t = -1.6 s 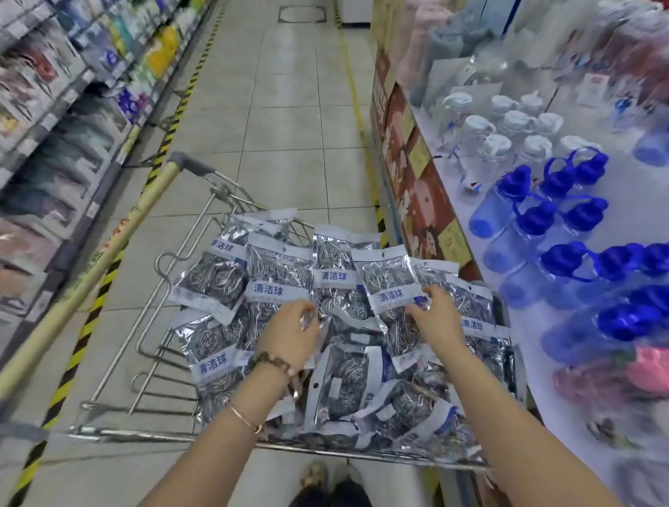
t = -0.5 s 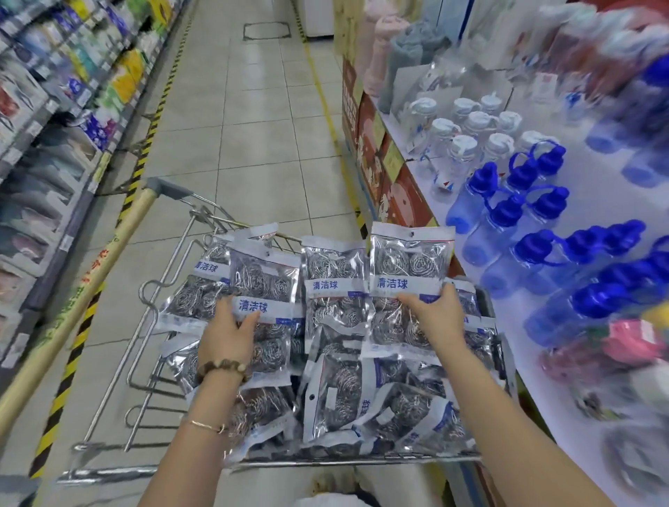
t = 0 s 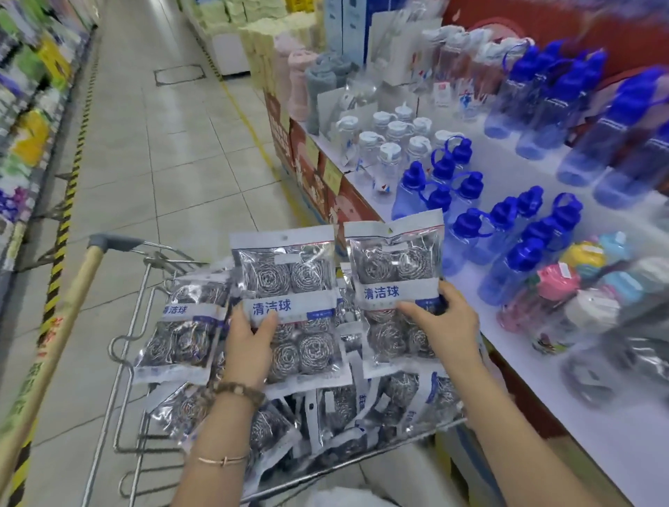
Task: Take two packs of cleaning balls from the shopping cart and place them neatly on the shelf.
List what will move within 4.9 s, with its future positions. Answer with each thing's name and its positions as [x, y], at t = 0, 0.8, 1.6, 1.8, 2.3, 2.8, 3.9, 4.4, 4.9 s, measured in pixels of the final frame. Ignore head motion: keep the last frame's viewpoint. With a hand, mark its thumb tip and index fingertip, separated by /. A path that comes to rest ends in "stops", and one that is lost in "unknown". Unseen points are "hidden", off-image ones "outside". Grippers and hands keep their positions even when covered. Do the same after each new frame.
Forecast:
pack of steel cleaning balls: [290, 308] [480, 413] outside outside outside outside outside outside outside
pack of steel cleaning balls: [398, 292] outside outside outside outside outside outside outside outside
left hand: [277, 307]/[260, 291] [487, 417]/[473, 392] outside outside outside outside outside outside outside
right hand: [397, 301]/[417, 288] outside outside outside unknown

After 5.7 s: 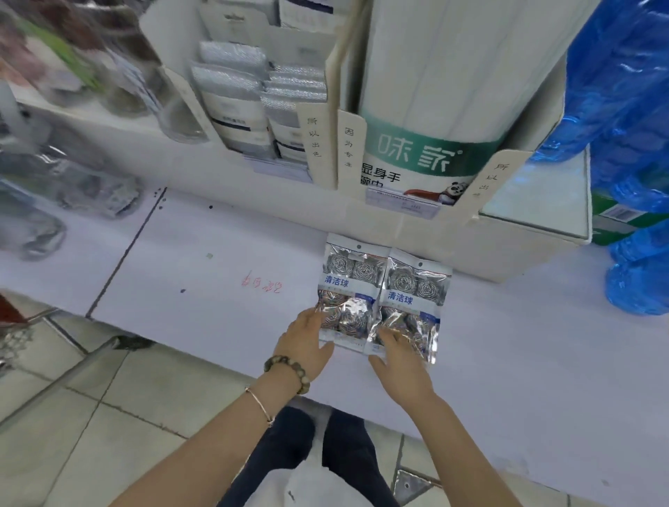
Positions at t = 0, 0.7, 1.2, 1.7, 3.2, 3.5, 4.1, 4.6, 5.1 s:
left hand: [331, 337]/[325, 308] [6, 426]/outside outside outside outside outside outside outside outside
right hand: [371, 352]/[375, 322] [59, 391]/[61, 356] outside outside outside outside outside outside outside

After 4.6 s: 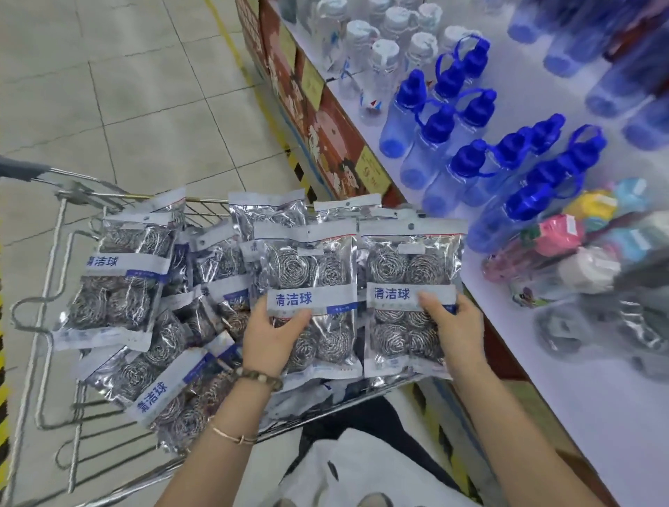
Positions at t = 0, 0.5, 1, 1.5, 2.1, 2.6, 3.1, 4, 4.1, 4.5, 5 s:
pack of steel cleaning balls: [309, 301] [461, 350] outside outside outside outside outside outside outside outside outside
pack of steel cleaning balls: [411, 298] [576, 407] outside outside outside outside outside outside outside outside outside
left hand: [313, 307]/[288, 296] [466, 354]/[435, 328] outside outside outside outside outside outside outside outside outside
right hand: [420, 293]/[425, 291] [598, 410]/[606, 415] outside outside outside outside outside outside outside outside outside

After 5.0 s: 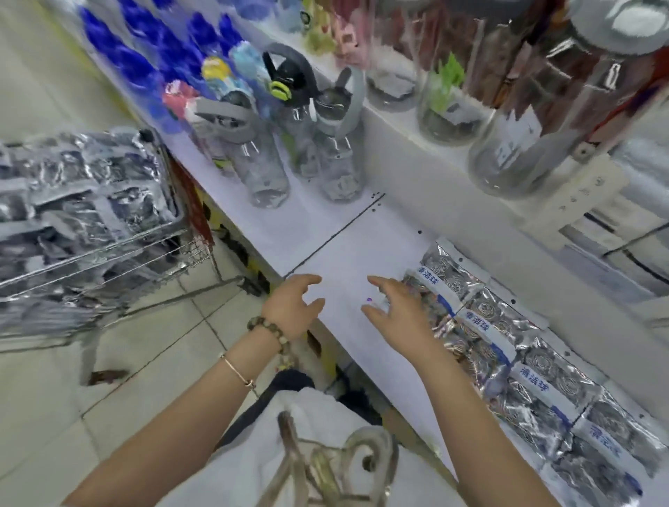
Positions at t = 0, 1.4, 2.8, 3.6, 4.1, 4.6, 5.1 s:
pack of steel cleaning balls: hidden outside outside outside outside outside [75, 214]
pack of steel cleaning balls: hidden outside outside outside outside outside [85, 229]
left hand: [323, 295]/[320, 274] outside outside outside outside outside [72, 194]/[87, 192]
right hand: [364, 305]/[366, 277] [41, 207]/[44, 196] outside outside/[20, 157] [13, 167]/[51, 148] [67, 196]/[85, 190] [148, 246]/[174, 254]

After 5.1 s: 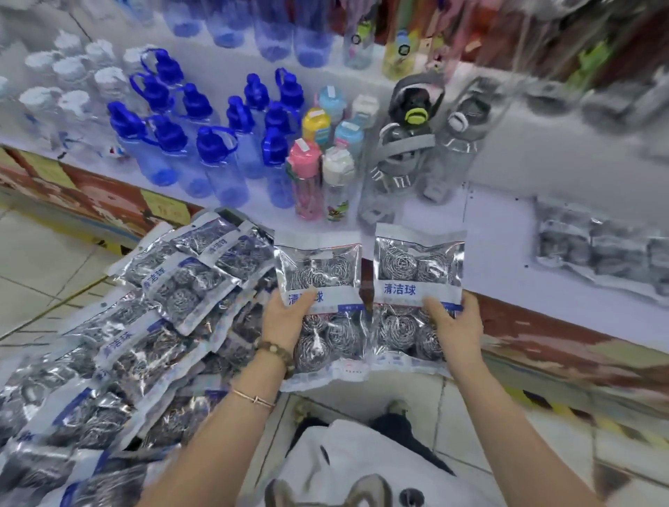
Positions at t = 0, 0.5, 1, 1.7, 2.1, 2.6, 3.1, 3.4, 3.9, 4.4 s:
pack of steel cleaning balls: [321, 305] [453, 301] [483, 257] [467, 221] [457, 223] [463, 220] stops
pack of steel cleaning balls: [416, 297] [572, 310] [592, 274] [544, 217] [519, 224] [519, 226] stops
left hand: [317, 284]/[287, 285] [482, 276]/[433, 281] [509, 235]/[478, 243] [482, 202]/[461, 211] [476, 201]/[448, 206] [489, 248]/[486, 215] [501, 240]/[494, 207] [516, 250]/[513, 218] [507, 243]/[514, 217] [512, 229]/[508, 211]
right hand: [428, 295]/[445, 291] [581, 307]/[600, 307] [602, 273]/[618, 275] [551, 218]/[562, 220] [530, 223]/[549, 224] [522, 238]/[541, 223] [526, 240]/[543, 223] [525, 236]/[541, 220] [527, 241]/[546, 223] [546, 230]/[547, 212]

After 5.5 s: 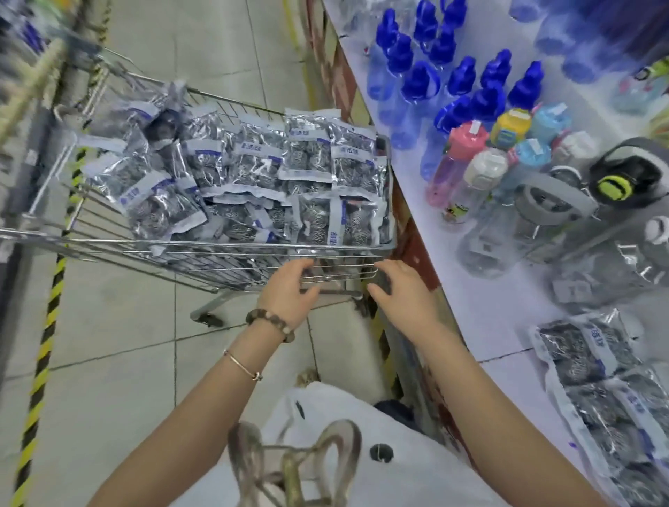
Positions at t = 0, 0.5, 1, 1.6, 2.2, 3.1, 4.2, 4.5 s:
pack of steel cleaning balls: [146, 192] [146, 192] [149, 189] [162, 194] [207, 173] [217, 138] [270, 146] [303, 173]
pack of steel cleaning balls: [125, 117] [125, 117] [125, 117] [125, 117] [125, 117] [153, 113] [195, 126] [237, 146]
left hand: [319, 281]/[313, 257] [216, 254]/[211, 238] [157, 199]/[131, 189] [150, 186]/[143, 207] [182, 173]/[182, 183] [152, 113]/[135, 124] [191, 129]/[182, 123] [230, 147]/[225, 136]
right hand: [370, 282]/[375, 259] [279, 244]/[285, 229] [232, 181]/[234, 176] [189, 173]/[202, 171] [210, 176]/[221, 179] [211, 133]/[248, 139] [262, 147]/[297, 147] [299, 173]/[318, 176]

